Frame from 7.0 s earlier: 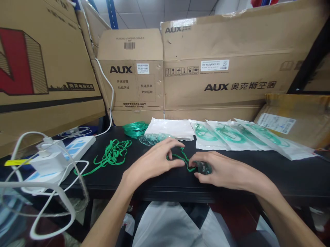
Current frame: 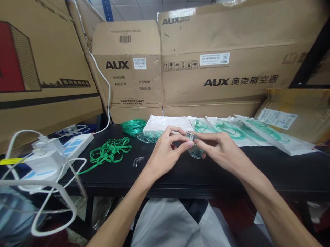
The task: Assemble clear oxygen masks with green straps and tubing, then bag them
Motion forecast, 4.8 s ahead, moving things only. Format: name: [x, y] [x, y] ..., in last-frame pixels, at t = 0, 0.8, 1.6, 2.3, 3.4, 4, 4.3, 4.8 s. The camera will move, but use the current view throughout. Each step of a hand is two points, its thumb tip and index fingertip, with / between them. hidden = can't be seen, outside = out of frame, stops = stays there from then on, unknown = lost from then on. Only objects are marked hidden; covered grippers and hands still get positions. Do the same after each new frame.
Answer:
clear oxygen mask: [196, 146] [197, 150] [195, 148] [197, 149] [194, 154] [194, 156] [191, 157] [189, 158]
metal nose clip: [191, 138] [192, 139] [186, 144] [186, 147] hidden [139, 161] stops
left hand: [193, 143]/[193, 146] [195, 145]/[193, 143] [190, 152]/[191, 138] [191, 155]/[191, 144] [164, 144]/[165, 144] [136, 160]/[139, 153] [140, 159]/[136, 163] [139, 159]/[137, 160]
right hand: [193, 141]/[184, 135] [194, 141]/[185, 141] [195, 157]/[190, 141] [196, 156]/[192, 143] [192, 156]/[189, 149] [192, 158]/[189, 151] [192, 162]/[187, 151] [191, 161]/[185, 151]

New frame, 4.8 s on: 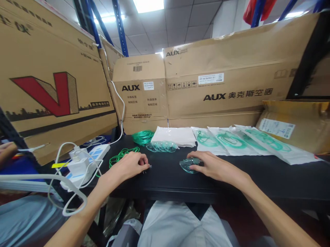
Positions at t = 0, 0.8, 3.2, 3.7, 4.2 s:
clear oxygen mask: [191, 165] [175, 146] stops
coiled green tubing: [268, 141] [268, 141] hidden hidden [238, 126]
white and clear packaging bag: [276, 145] [276, 145] hidden hidden [243, 128]
left hand: [149, 165]/[147, 167] [167, 143]/[168, 141] [190, 171]/[194, 169] [195, 173]/[199, 172] [183, 133]/[183, 133]
right hand: [192, 167]/[187, 159] [178, 145]/[177, 141] unknown

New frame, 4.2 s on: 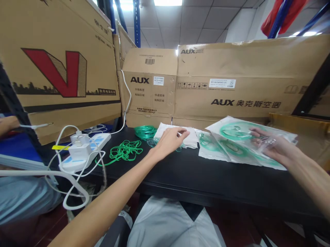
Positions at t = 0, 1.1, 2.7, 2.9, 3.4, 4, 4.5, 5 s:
clear oxygen mask: [253, 139] [228, 158] [199, 172] [199, 172] [193, 157] [186, 164] stops
coiled green tubing: [242, 134] [239, 154] [199, 171] [198, 172] [200, 172] [196, 170] stops
white and clear packaging bag: [250, 136] [177, 133] stops
green elastic strap: hidden [224, 170] [199, 166] [199, 165] [192, 168] [184, 176] [185, 177] [183, 178]
left hand: [191, 132]/[189, 132] [162, 127]/[159, 124] [195, 137]/[194, 134] [202, 135]/[200, 134] [189, 143]/[193, 149] [192, 173]/[193, 163] [198, 171]/[196, 166] [195, 170]/[192, 166]
right hand: [255, 129]/[250, 130] [255, 153]/[252, 151] [215, 175]/[211, 176] [212, 177]/[209, 177] [206, 159]/[208, 166] [192, 173]/[197, 172] stops

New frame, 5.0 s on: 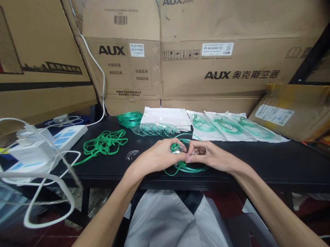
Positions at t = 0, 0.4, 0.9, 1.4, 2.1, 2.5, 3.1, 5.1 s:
clear oxygen mask: [177, 149] [177, 150] [161, 139] [172, 145] [172, 145] [172, 145] [172, 145] [183, 156]
coiled green tubing: [191, 158] [191, 158] [190, 157] [192, 158] [194, 158] [195, 158] [222, 136] [128, 111]
green elastic strap: [173, 169] [173, 170] [151, 159] [172, 145] [153, 150] [153, 150] [153, 150] [189, 160]
left hand: [187, 157]/[185, 152] [190, 158]/[184, 152] [171, 147]/[170, 142] [184, 148]/[183, 139] [197, 171]/[198, 169] [207, 177]/[200, 171] [194, 141]/[188, 131] unknown
right hand: [187, 161]/[191, 160] [186, 160]/[192, 161] [190, 158]/[195, 166] [204, 145]/[200, 149] [206, 149]/[210, 150] [205, 149]/[202, 142] [224, 122]/[214, 115] [186, 160]/[179, 147]

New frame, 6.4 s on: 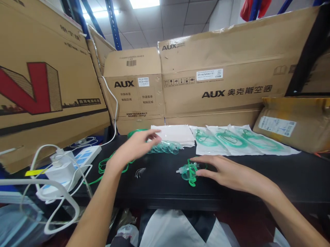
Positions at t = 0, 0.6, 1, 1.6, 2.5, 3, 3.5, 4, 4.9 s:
clear oxygen mask: [187, 172] [189, 163] [179, 153] [194, 148] [195, 152] [196, 149] [196, 150] [201, 142] [192, 148]
green elastic strap: [192, 175] [188, 171] [190, 169] [195, 165] [183, 175] [184, 170] [184, 168] [194, 162] [186, 159]
left hand: [159, 139]/[161, 132] [185, 163]/[189, 158] [176, 154]/[182, 147] [192, 157]/[191, 151] [189, 159]/[185, 168] [183, 147]/[183, 145] [190, 155]/[188, 161] [189, 153]/[188, 155] [194, 156]/[192, 163]
right hand: [198, 172]/[191, 160] [196, 170]/[190, 158] [199, 153]/[199, 158] [196, 151]/[193, 141] [196, 159]/[191, 142] [198, 154]/[194, 141] [198, 156]/[194, 141] [205, 144]/[203, 133] [192, 151]/[193, 139]

